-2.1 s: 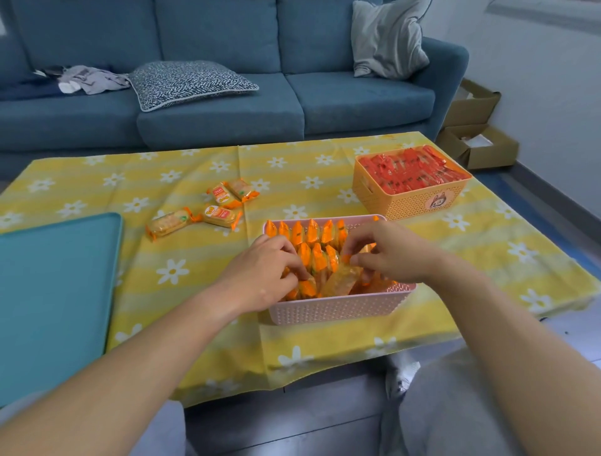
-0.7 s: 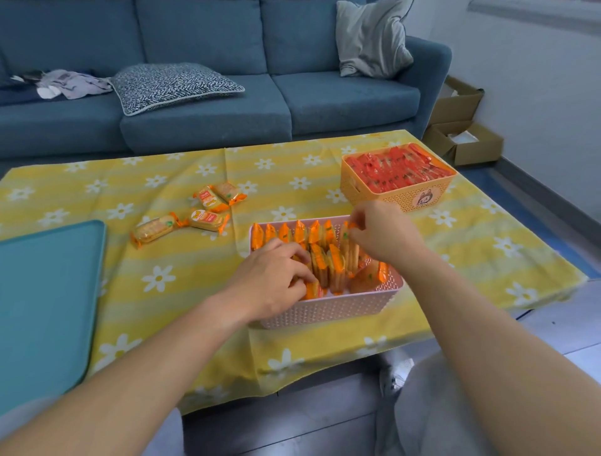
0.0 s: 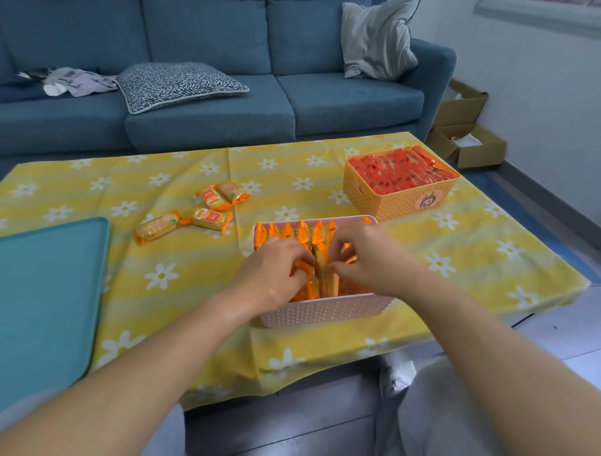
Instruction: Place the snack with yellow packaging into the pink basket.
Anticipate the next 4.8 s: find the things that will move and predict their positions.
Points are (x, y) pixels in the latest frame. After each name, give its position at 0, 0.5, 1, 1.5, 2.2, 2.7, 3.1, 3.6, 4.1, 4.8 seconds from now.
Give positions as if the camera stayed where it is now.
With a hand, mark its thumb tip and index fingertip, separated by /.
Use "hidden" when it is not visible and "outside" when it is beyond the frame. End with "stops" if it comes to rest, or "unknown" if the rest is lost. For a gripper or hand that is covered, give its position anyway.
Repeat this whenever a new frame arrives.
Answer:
yellow snack packet: (158, 227) (158, 227) (158, 227) (158, 227) (158, 227) (158, 227) (158, 227) (171, 231) (193, 184) hidden
yellow snack packet: (210, 219) (210, 219) (210, 219) (210, 219) (210, 219) (210, 219) (210, 219) (201, 219) (212, 201) (286, 230)
yellow snack packet: (371, 279) (371, 279) (369, 277) (367, 237) hidden hidden hidden hidden hidden hidden
left hand: (300, 270)/(316, 263) (314, 280)/(324, 289) (311, 276)/(324, 283) (332, 282)/(344, 278) (340, 285)/(341, 277) (325, 258)/(322, 256) (183, 244)/(184, 225) (164, 239)/(162, 222) (199, 179)/(200, 193) (306, 243)/(278, 234)
right hand: (333, 267)/(334, 264) (401, 268)/(371, 262) (384, 269)/(362, 280) (383, 252)/(370, 246) (355, 260)/(348, 261) (365, 252)/(349, 251) (227, 225)/(217, 220) (206, 224)/(214, 207) (201, 185)/(204, 191) (290, 225)/(300, 227)

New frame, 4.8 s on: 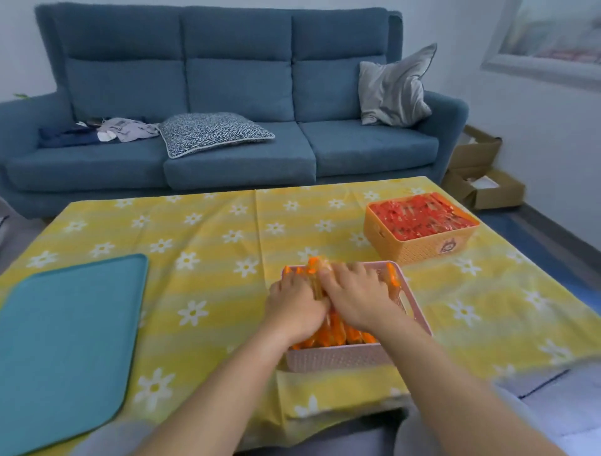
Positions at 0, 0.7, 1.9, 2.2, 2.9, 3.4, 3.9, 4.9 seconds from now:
yellow snack packet: (316, 277) (351, 284) (370, 276) (381, 272) (398, 286) (400, 303) (400, 303) hidden
yellow snack packet: hidden (315, 288) hidden hidden (344, 279) (357, 258) (399, 262) (399, 299)
left hand: (336, 291)/(307, 278) (297, 272)/(302, 260) (362, 284)/(371, 265) (379, 283)/(377, 263) (339, 304)/(344, 278) (350, 261)/(358, 244) (379, 281)/(389, 256) (366, 296)/(369, 275)
right hand: (321, 273)/(328, 273) (347, 260)/(341, 244) (409, 287)/(392, 276) (391, 269)/(392, 255) (403, 299)/(404, 308) (391, 262)/(378, 237) (408, 260)/(404, 240) (415, 291)/(386, 295)

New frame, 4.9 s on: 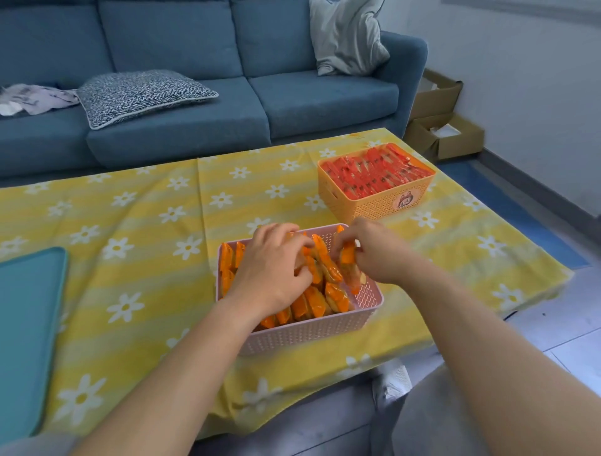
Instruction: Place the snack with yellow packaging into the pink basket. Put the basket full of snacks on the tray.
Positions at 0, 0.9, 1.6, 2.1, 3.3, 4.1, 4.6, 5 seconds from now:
pink basket: (300, 295) (300, 295) (300, 295) (300, 295) (34, 314) outside outside outside
yellow snack packet: hidden (346, 246) (366, 276) (356, 287) hidden hidden hidden hidden
left hand: (308, 265)/(312, 242) (364, 274)/(331, 201) (344, 290)/(346, 253) (336, 280)/(348, 250) outside outside outside (40, 244)/(41, 228)
right hand: (362, 253)/(332, 262) (340, 240)/(335, 220) (362, 269)/(378, 256) (356, 275)/(368, 261) (120, 257)/(132, 255) outside (36, 262)/(52, 249) (150, 222)/(162, 204)

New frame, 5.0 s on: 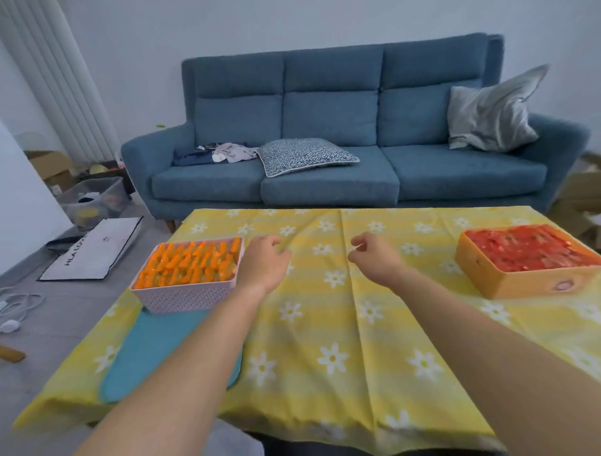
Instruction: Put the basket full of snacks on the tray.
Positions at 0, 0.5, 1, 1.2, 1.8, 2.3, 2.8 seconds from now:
orange basket of red snacks: (528, 260) (528, 260) (499, 268) (500, 270) (436, 267) (271, 309) (191, 336)
left hand: (284, 251)/(281, 241) (450, 272)/(434, 260) (507, 260)/(491, 266) (503, 260)/(501, 269) (412, 263)/(419, 265) (209, 289)/(208, 301) (115, 326)/(118, 336)
right hand: (351, 252)/(354, 241) (549, 265)/(549, 257) (580, 251)/(600, 250) (586, 253)/(586, 260) (528, 250)/(522, 265) (329, 298)/(334, 312) (218, 323)/(221, 331)

